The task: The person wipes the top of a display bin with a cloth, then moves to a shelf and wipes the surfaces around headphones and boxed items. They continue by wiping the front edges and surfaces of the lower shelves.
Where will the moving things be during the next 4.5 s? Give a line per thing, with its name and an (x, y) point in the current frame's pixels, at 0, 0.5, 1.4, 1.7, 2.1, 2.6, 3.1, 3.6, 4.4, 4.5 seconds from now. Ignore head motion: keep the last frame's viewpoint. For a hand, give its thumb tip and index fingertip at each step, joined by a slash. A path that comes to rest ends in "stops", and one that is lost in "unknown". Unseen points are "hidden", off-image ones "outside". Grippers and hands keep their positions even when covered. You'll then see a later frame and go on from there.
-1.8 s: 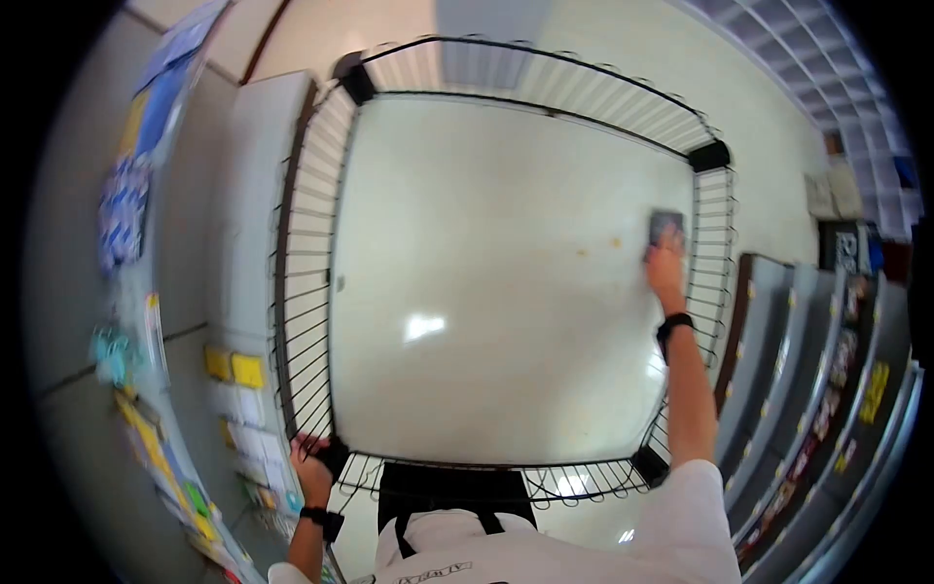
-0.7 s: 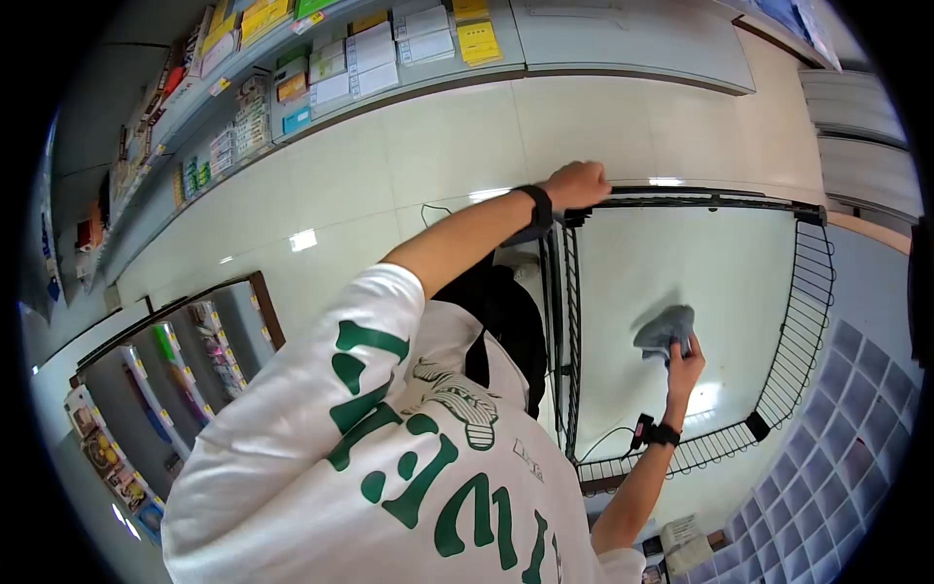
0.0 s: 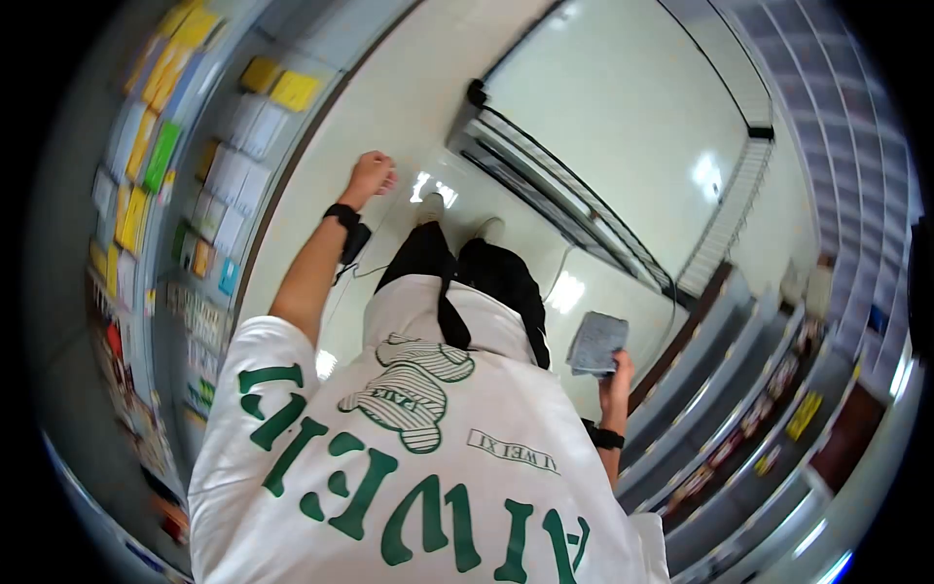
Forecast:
gray cleaning cloth: (597, 343) (605, 377) (628, 363) (549, 396) (556, 368) (564, 372) (555, 372) (548, 368) (556, 339) (561, 325)
left hand: (391, 157)/(393, 160) (442, 167)/(442, 173) (427, 103)/(422, 105) (504, 78)/(483, 76) (492, 81)/(475, 82) (479, 75)/(467, 77) (481, 79)/(468, 79) (477, 80)/(464, 84) (484, 97)/(473, 90) (490, 99)/(473, 88)
right hand: (617, 349)/(613, 344) (624, 373)/(647, 369) (644, 363)/(642, 353) (561, 394)/(553, 394) (562, 371)/(555, 372) (571, 375)/(568, 373) (560, 377)/(557, 375) (557, 370)/(556, 370) (572, 335)/(572, 333) (577, 321)/(578, 318)

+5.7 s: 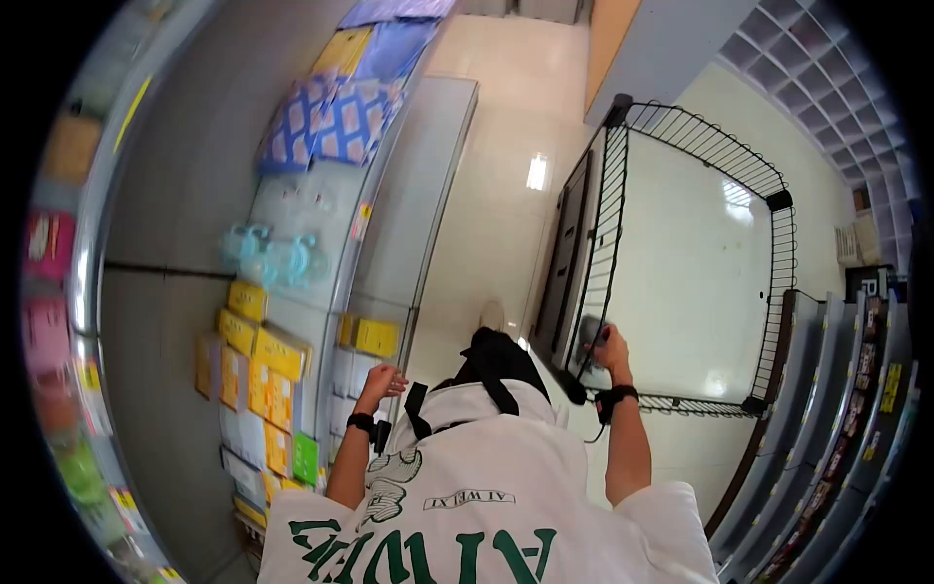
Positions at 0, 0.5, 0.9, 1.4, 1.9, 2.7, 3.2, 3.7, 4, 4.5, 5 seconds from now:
gray cleaning cloth: (591, 336) (641, 345) (697, 270) (752, 163) (678, 144) (701, 165) (645, 134) (735, 204) (595, 334) (417, 358) (417, 419)
left hand: (397, 364)/(400, 368) (455, 222)/(453, 229) (508, 139)/(503, 145) (618, 61)/(616, 68) (647, 93)/(638, 84) (643, 94)/(635, 84) (644, 94)/(639, 90) (633, 100)/(629, 100) (631, 105)/(627, 104) (646, 185)/(654, 184) (566, 393)/(576, 375)
right hand: (589, 343)/(603, 329) (647, 348)/(658, 351) (709, 274)/(720, 286) (746, 167)/(756, 165) (673, 149)/(681, 146) (693, 167)/(702, 167) (643, 139)/(646, 134) (740, 198)/(746, 216) (600, 337)/(588, 358) (409, 363)/(406, 362) (408, 426)/(401, 422)

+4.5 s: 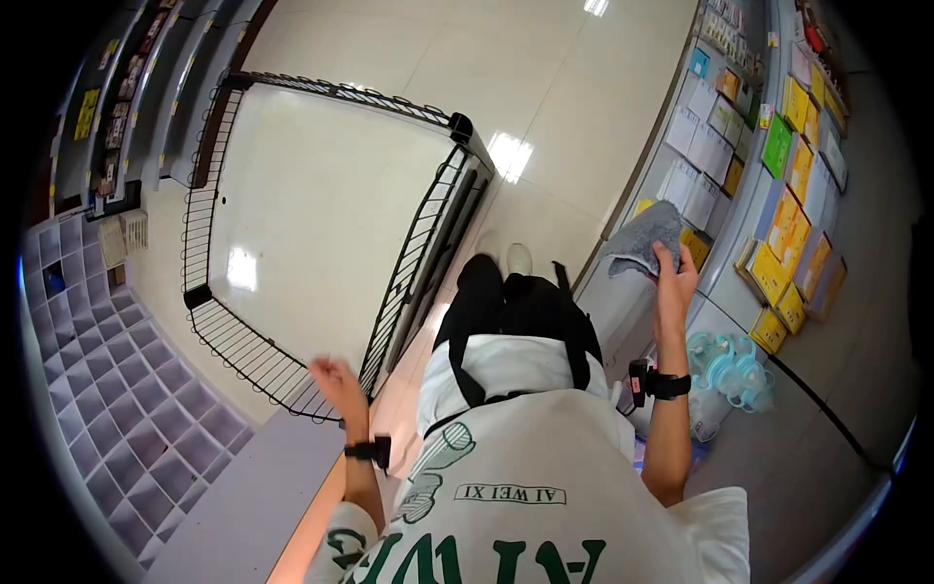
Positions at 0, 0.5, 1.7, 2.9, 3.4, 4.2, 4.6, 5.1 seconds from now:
gray cleaning cloth: (645, 239) (666, 164) outside outside outside hidden hidden hidden
left hand: (338, 359)/(329, 357) (473, 138)/(454, 154) outside outside (344, 43)/(383, 60) unknown
right hand: (658, 241)/(658, 237) (680, 161)/(685, 166) outside outside outside unknown

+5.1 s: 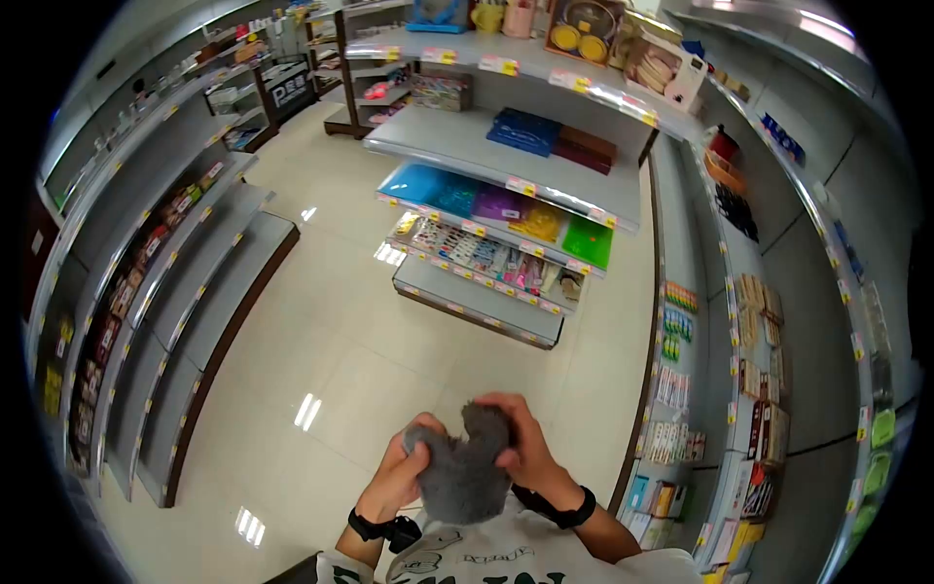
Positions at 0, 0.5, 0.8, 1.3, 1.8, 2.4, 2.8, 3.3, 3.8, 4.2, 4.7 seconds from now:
gray cleaning cloth: (464, 469) (499, 265) (493, 225) (396, 175) (313, 195) (290, 175) (313, 157) (347, 140) (380, 31) (396, 27) (362, 30)
left hand: (414, 440)/(435, 434) (499, 252)/(492, 253) (496, 210)/(476, 203) (380, 159)/(389, 165) (291, 179)/(304, 187) (278, 172)/(280, 179) (312, 150)/(307, 155) (342, 132)/(339, 140) (342, 85)/(343, 93) (342, 49)/(349, 37) (355, 55)/(357, 41)
right hand: (480, 459)/(487, 388) (490, 283)/(489, 265) (485, 240)/(480, 242) (418, 165)/(424, 153) (279, 73)/(287, 60) (294, 175)/(294, 147) (319, 175)/(321, 142) (353, 147)/(351, 127) (380, 36)/(382, 23) (396, 28)/(399, 19) (362, 31)/(366, 25)

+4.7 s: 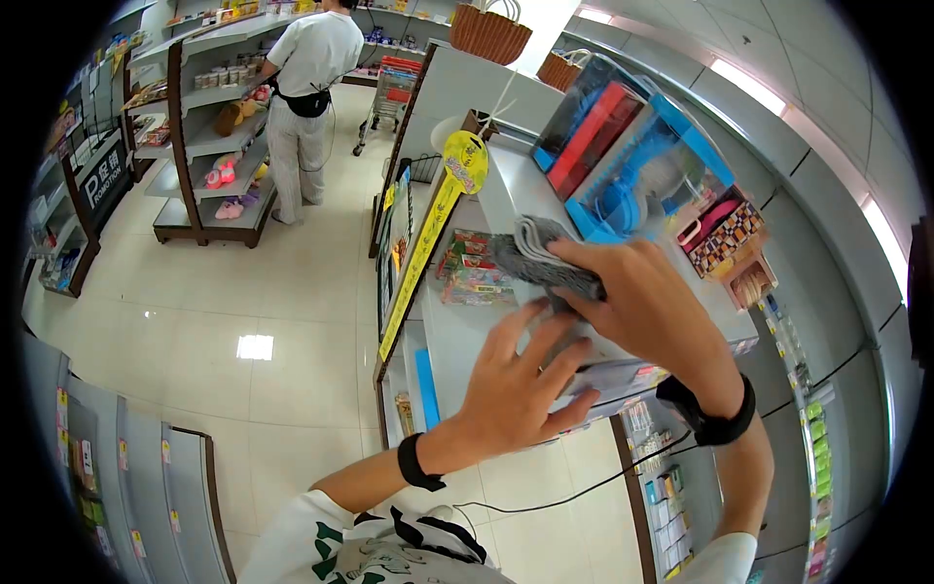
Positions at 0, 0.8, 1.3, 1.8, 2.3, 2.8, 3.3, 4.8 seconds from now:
gray cleaning cloth: (543, 260) (501, 157) (576, 271) (569, 278) (660, 285) (667, 317) (716, 311) (713, 310)
left hand: (587, 389)/(586, 344) (584, 385)/(588, 347) (591, 388)/(552, 321) (591, 391)/(575, 320) (590, 385)/(582, 323) (594, 388)/(583, 323) (604, 386)/(590, 327) (626, 353)/(625, 345)
right hand: (575, 288)/(566, 250) (508, 173)/(514, 161) (617, 307)/(605, 269) (632, 332)/(613, 280) (686, 319)/(677, 280) (711, 354)/(694, 324) (742, 337)/(734, 315) (742, 337)/(740, 320)

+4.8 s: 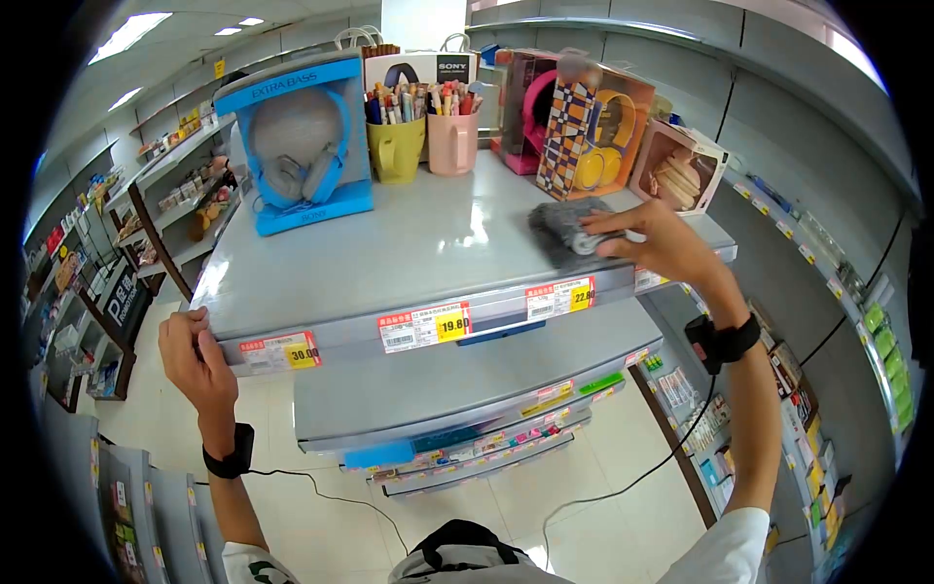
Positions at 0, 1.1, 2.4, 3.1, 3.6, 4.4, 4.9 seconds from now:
gray cleaning cloth: (574, 231) (587, 213) (628, 233) (628, 233) (628, 233) (685, 222) (657, 220)
right hand: (605, 251)/(591, 224) (612, 232)/(582, 193) (685, 218)/(675, 215) (678, 195)/(702, 177) (672, 193)/(700, 175) (704, 225)/(693, 205) (660, 225)/(653, 207)

